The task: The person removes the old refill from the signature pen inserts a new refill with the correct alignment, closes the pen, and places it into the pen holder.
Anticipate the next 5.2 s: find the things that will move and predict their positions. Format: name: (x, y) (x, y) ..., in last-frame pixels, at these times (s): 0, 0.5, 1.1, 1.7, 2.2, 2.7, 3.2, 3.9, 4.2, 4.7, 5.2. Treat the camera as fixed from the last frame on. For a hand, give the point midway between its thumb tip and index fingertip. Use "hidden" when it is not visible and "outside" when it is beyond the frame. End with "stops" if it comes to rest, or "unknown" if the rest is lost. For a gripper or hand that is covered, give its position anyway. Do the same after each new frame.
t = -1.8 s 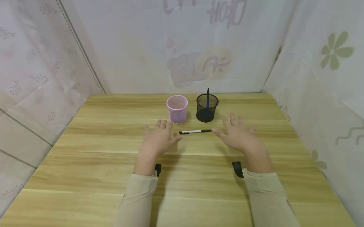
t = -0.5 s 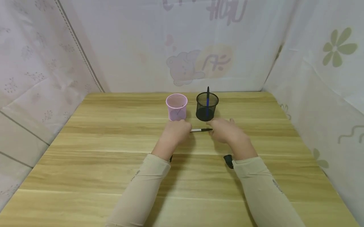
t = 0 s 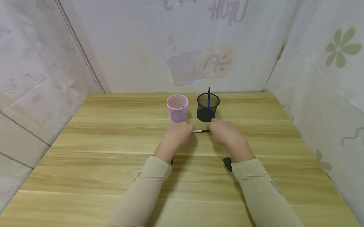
white pen barrel with black clip: (196, 131) (197, 139) (195, 132) (204, 123) (202, 127) (205, 129) (205, 127) stops
black pen grip section: (206, 131) (208, 138) (207, 130) (212, 123) (215, 125) (213, 127) (218, 125) (220, 125) (222, 124) (222, 124) (216, 126)
left hand: (195, 134) (197, 140) (195, 134) (208, 126) (204, 131) (206, 132) (207, 131) (208, 132) (210, 131) (210, 130) (213, 132)
right hand: (215, 132) (217, 140) (215, 131) (223, 124) (215, 128) (222, 128) (221, 128) (223, 130) stops

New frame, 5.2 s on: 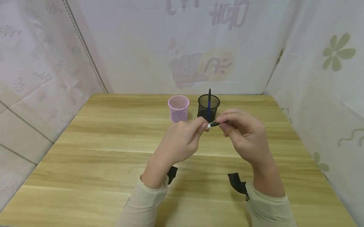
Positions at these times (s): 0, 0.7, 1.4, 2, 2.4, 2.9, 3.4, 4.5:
white pen barrel with black clip: (208, 126) (202, 124) (198, 122) (197, 120) (190, 120) (190, 120) (187, 120) (192, 128)
black pen grip section: (216, 124) (220, 119) (231, 115) (236, 110) (232, 114) (229, 118) (227, 114) (243, 110)
thin dark pen refill: hidden (210, 122) (215, 118) (217, 115) (212, 116) (209, 119) (209, 117) (238, 99)
left hand: (213, 129) (206, 126) (211, 125) (208, 123) (203, 122) (202, 122) (200, 122) (202, 129)
right hand: (224, 125) (229, 123) (240, 116) (245, 112) (240, 114) (233, 119) (235, 117) (250, 109)

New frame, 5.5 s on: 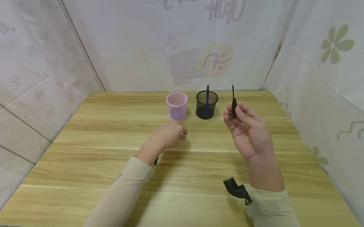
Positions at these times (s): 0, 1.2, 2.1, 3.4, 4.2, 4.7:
black pen grip section: (234, 108) (218, 118) (223, 119) (229, 118) stops
thin dark pen refill: (233, 93) (206, 112) (203, 115) (195, 127) stops
left hand: (190, 138) (202, 111) (193, 116) (195, 123) (191, 114) (189, 104)
right hand: (241, 107) (226, 117) (229, 118) (236, 118) stops

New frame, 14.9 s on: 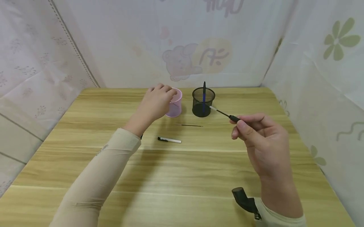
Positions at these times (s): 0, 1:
left hand: (178, 97) (195, 100)

